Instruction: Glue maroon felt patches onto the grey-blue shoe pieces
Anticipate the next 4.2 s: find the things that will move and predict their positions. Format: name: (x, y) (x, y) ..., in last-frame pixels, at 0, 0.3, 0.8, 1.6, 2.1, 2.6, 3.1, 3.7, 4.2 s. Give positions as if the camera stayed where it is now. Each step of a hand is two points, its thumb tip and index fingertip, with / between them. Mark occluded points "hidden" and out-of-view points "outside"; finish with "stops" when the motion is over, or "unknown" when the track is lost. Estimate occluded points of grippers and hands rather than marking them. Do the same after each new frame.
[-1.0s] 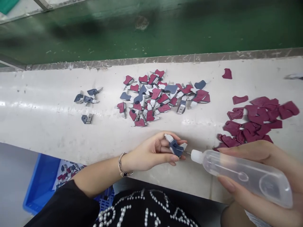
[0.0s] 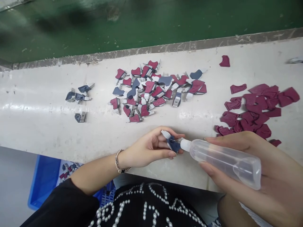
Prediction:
clear glue bottle: (223, 161) (225, 160) (223, 162) (225, 167) (234, 173) (243, 170) (234, 166) stops
right hand: (202, 160)/(210, 152) (204, 160)/(211, 149) (200, 165)/(210, 152) (196, 158)/(206, 147) (210, 178)/(213, 160) (215, 171)/(221, 153) (206, 166)/(213, 149) (207, 169)/(214, 149) (208, 171)/(213, 148)

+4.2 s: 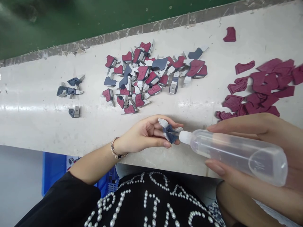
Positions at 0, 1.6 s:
clear glue bottle: (237, 154) (240, 161)
right hand: (206, 159)/(213, 135) (207, 167)/(211, 146)

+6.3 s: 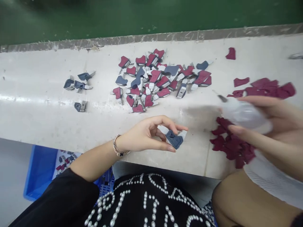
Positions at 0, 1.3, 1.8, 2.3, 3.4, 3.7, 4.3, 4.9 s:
grey-blue shoe piece: (175, 139) (165, 144) (165, 148) (165, 153) (168, 144) (169, 147) (170, 151) (173, 156)
maroon felt patch: (241, 82) (245, 78) (243, 76) (215, 180) (170, 154) (170, 155) (170, 161) (176, 168)
left hand: (176, 154)/(176, 136) (172, 150)/(165, 141) unknown

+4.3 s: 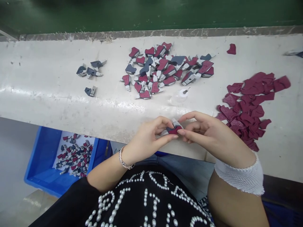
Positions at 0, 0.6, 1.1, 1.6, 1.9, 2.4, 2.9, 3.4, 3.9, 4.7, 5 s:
grey-blue shoe piece: (174, 128) (177, 132) (178, 131) (182, 134) (181, 134) (180, 132) (177, 132) (183, 147) (185, 145) (177, 161) (166, 150)
maroon felt patch: (175, 131) (180, 137) (181, 135) (183, 138) (183, 138) (181, 136) (178, 136) (188, 153) hidden hidden hidden
left hand: (179, 138)/(174, 130) (183, 144)/(177, 132) (183, 141)/(178, 132) (184, 147)/(182, 136) (184, 147)/(182, 136) (182, 142)/(180, 134) (184, 142)/(176, 127) (187, 159)/(188, 157) (183, 153)/(183, 151) (184, 173)/(180, 172) (175, 164)/(173, 164)
right hand: (177, 132)/(178, 123) (183, 128)/(183, 134) (185, 129)/(181, 129) (188, 136)/(184, 133) (187, 133)/(185, 135) (186, 129)/(184, 133) (182, 133)/(180, 133) (188, 151)/(180, 142) (187, 150)/(179, 147) (178, 167)/(170, 161) (168, 154)/(166, 154)

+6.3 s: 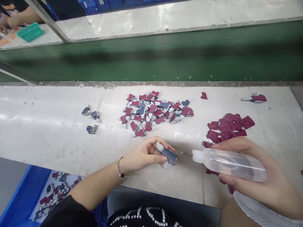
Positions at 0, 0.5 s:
grey-blue shoe piece: (168, 155) (159, 151)
left hand: (168, 160)/(167, 150) (165, 151)/(160, 146)

